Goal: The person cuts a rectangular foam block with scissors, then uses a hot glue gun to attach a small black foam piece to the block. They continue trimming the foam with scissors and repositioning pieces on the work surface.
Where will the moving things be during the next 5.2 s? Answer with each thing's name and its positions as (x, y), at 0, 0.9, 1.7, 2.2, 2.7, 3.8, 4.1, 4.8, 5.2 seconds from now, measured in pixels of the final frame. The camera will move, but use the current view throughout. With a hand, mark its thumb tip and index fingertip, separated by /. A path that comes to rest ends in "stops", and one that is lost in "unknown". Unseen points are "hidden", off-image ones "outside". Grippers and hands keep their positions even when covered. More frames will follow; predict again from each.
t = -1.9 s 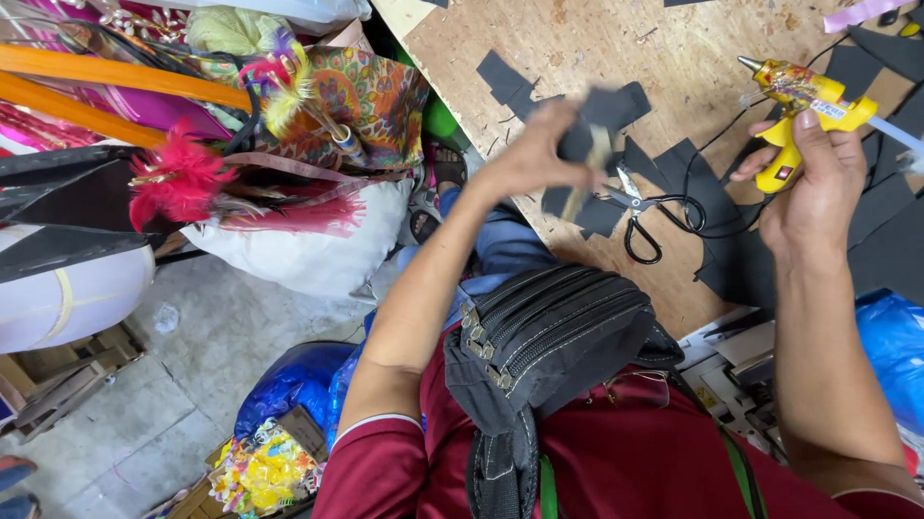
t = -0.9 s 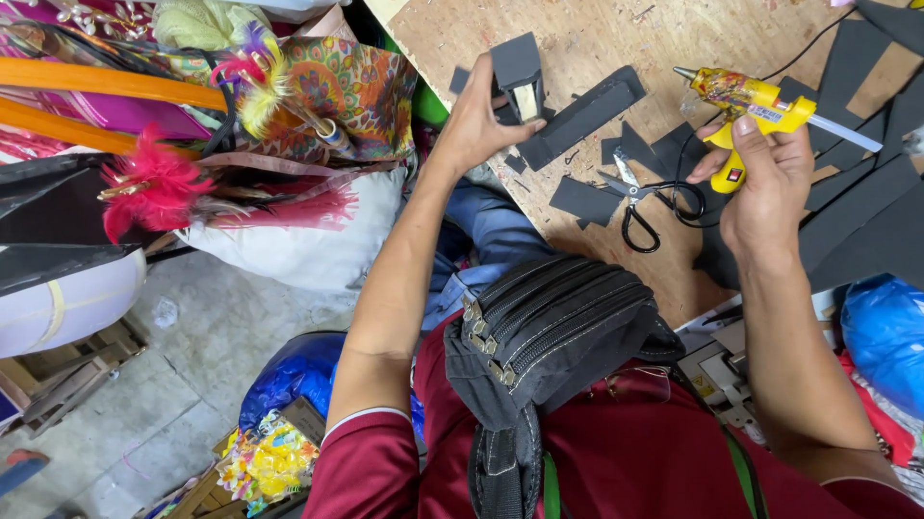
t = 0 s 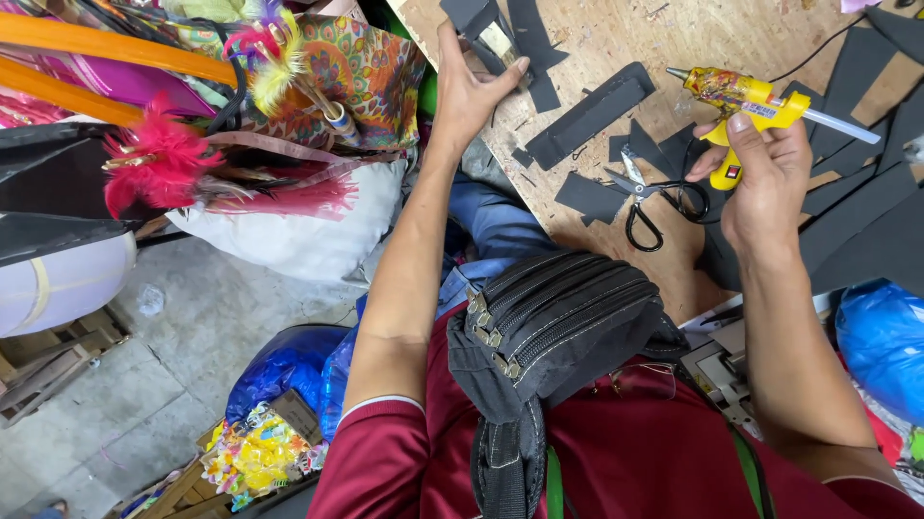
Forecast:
black foam block with pale core: (485, 32) (533, 120) (529, 112) (532, 100) (526, 97) (527, 96) (532, 75) (507, 58) (509, 56)
yellow hot glue gun: (748, 101) (678, 129) (669, 126) (651, 124) (632, 116) (651, 113) (670, 107) (693, 95) (704, 96)
left hand: (527, 60)/(477, 29) (563, 166)/(501, 86) (551, 152)/(507, 87) (551, 147)/(507, 72) (527, 150)/(497, 64) (549, 138)/(506, 67) (547, 124)/(513, 36) (527, 92)/(476, 18) (536, 88)/(494, 41)
right hand: (735, 116)/(737, 109) (675, 151)/(680, 131) (663, 144)/(671, 125) (646, 140)/(657, 131) (630, 130)/(638, 122) (650, 125)/(654, 114) (668, 120)/(670, 110) (691, 109)/(695, 100) (699, 111)/(703, 100)

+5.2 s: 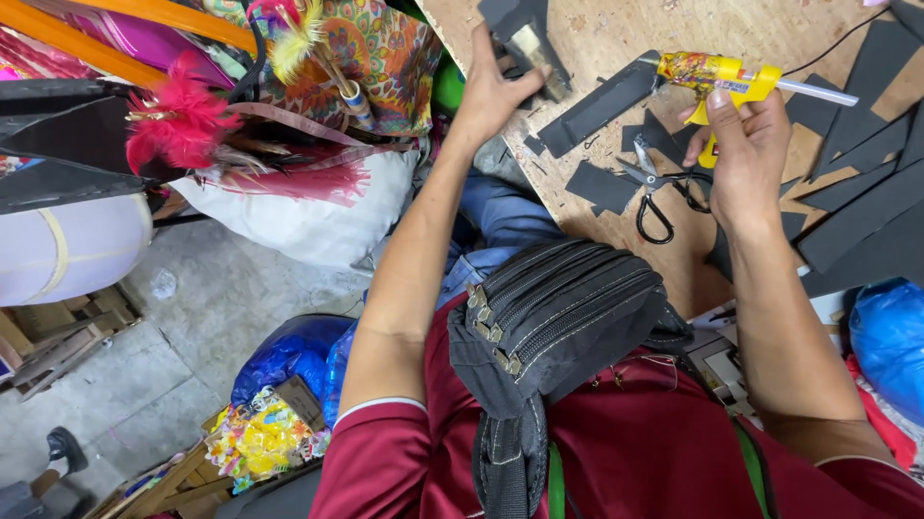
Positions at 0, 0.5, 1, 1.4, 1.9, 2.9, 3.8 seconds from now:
black foam block with pale core: (525, 37) (478, 54) (477, 82) (513, 97) (545, 105) (552, 104) (554, 91)
yellow hot glue gun: (720, 76) (706, 81) (696, 83) (704, 84) (689, 93) (682, 100) (683, 100)
left hand: (551, 70)/(511, 23) (517, 84)/(438, 43) (510, 101)/(434, 80) (544, 127)/(486, 78) (568, 142)/(524, 78) (564, 146)/(540, 74) (570, 135)/(531, 67)
right hand: (715, 92)/(720, 82) (700, 97)/(707, 85) (691, 97)/(697, 88) (699, 97)/(706, 87) (684, 105)/(692, 95) (677, 115)/(681, 108) (678, 116)/(684, 109)

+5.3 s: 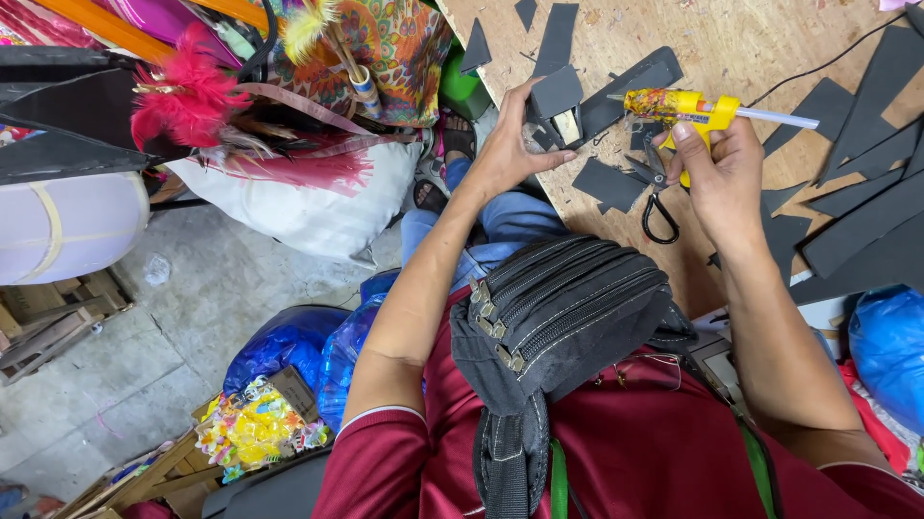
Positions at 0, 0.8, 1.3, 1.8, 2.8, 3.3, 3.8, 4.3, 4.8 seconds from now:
black foam block with pale core: (556, 108) (545, 108) (533, 108) stops
yellow hot glue gun: (684, 110) (685, 136) (682, 142) (680, 147) (678, 144) (674, 140) stops
left hand: (575, 155)/(542, 76) (762, 102)/(728, 84) (799, 106)/(695, 104) (795, 105)/(706, 116) (788, 112)/(704, 112) (781, 109)/(703, 106) (776, 109)/(703, 101) stops
right hand: (681, 125)/(687, 117) (650, 139)/(677, 148) (651, 141)/(665, 151) (645, 143)/(658, 153) (642, 138)/(652, 144) (639, 130)/(641, 123) (638, 123)/(642, 114) stops

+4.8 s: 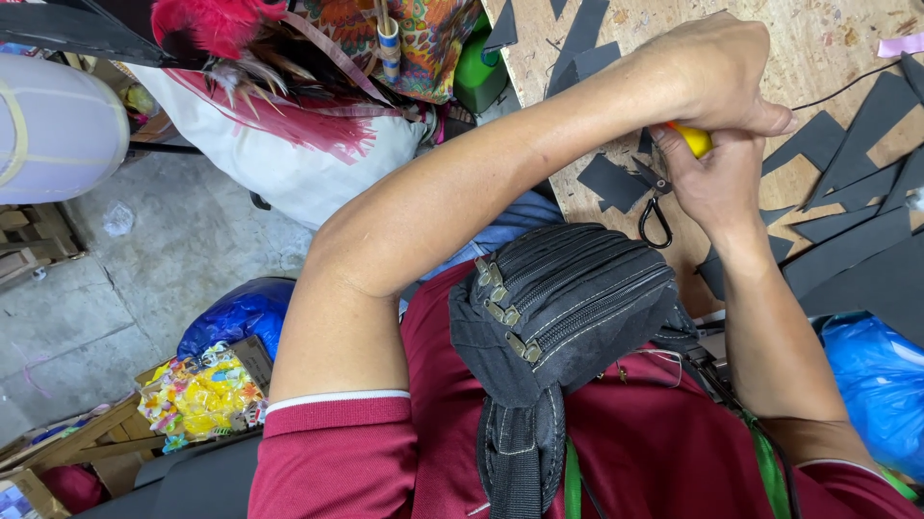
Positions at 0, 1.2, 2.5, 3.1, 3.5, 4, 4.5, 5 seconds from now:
left hand: (793, 127)/(724, 110) (772, 129)/(706, 108) (772, 139)/(705, 123) (769, 139)/(705, 126) (777, 143)/(717, 120) (773, 128)/(713, 105) (763, 129)/(711, 106) (757, 129)/(706, 106)
right hand: (661, 119)/(665, 108) (646, 124)/(655, 117) (653, 144)/(659, 135) (656, 147)/(664, 137) (664, 144)/(680, 148) (657, 131)/(666, 124) (654, 131)/(662, 129) (653, 131)/(667, 143)

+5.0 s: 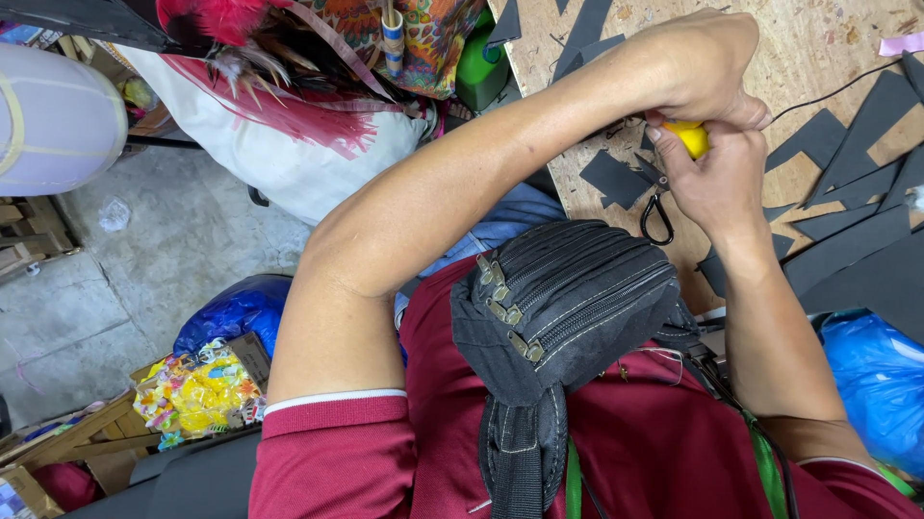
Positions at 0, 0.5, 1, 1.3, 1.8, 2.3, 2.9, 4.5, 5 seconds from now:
yellow hot glue gun: (687, 136) (681, 148) (681, 146) (676, 141) (673, 133) (666, 126) (675, 137) (819, 65) (834, 83)
left hand: (764, 125)/(713, 101) (755, 133)/(697, 121) (756, 135)/(692, 121) (745, 131)/(690, 114) (736, 120)/(693, 102) (731, 113)/(684, 93) (734, 123)/(686, 109) unknown
right hand: (658, 126)/(672, 138) (653, 141)/(658, 129) (655, 139)/(671, 147) (650, 136)/(666, 138) (646, 127)/(660, 130) (641, 119)/(662, 138) (648, 130)/(665, 133) (805, 78)/(816, 85) (636, 178)/(651, 170)

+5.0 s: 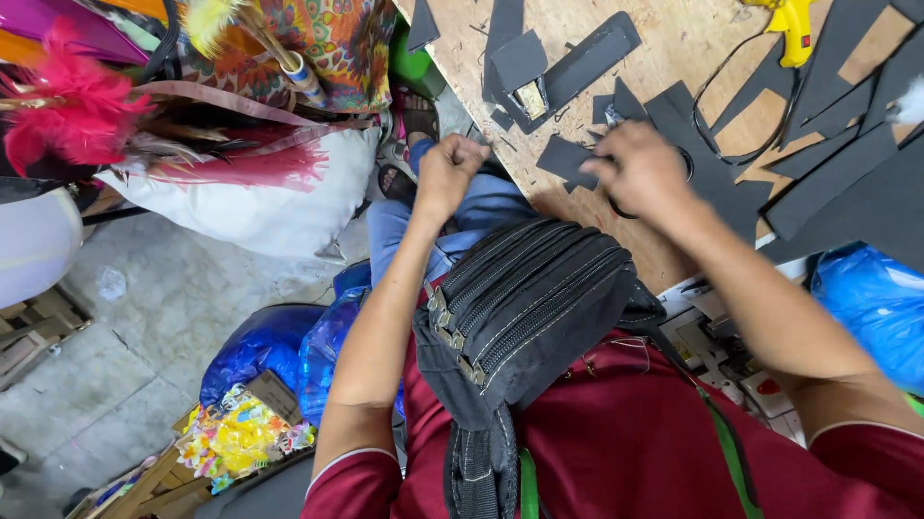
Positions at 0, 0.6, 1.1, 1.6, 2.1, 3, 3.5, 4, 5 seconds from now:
black foam block with pale core: (521, 75) (521, 75) (499, 77) (499, 78) (504, 82) (503, 82) (509, 82) stops
small flat black foam piece: (569, 161) (588, 139) (543, 130) stops
left hand: (484, 153)/(481, 150) (532, 152)/(464, 56) (537, 161)/(480, 32) (529, 111)/(493, 32) (525, 95)/(510, 48) (513, 95)/(506, 42) (509, 100)/(499, 36) (516, 97)/(501, 37) (514, 88)/(495, 39)
right hand: (591, 155)/(605, 143) (605, 137)/(608, 138) (563, 121)/(564, 131) (558, 116)/(561, 126) (549, 93)/(572, 126) (537, 78)/(539, 116) (534, 82)/(519, 93) (559, 61)/(538, 105) (526, 76)/(529, 104)

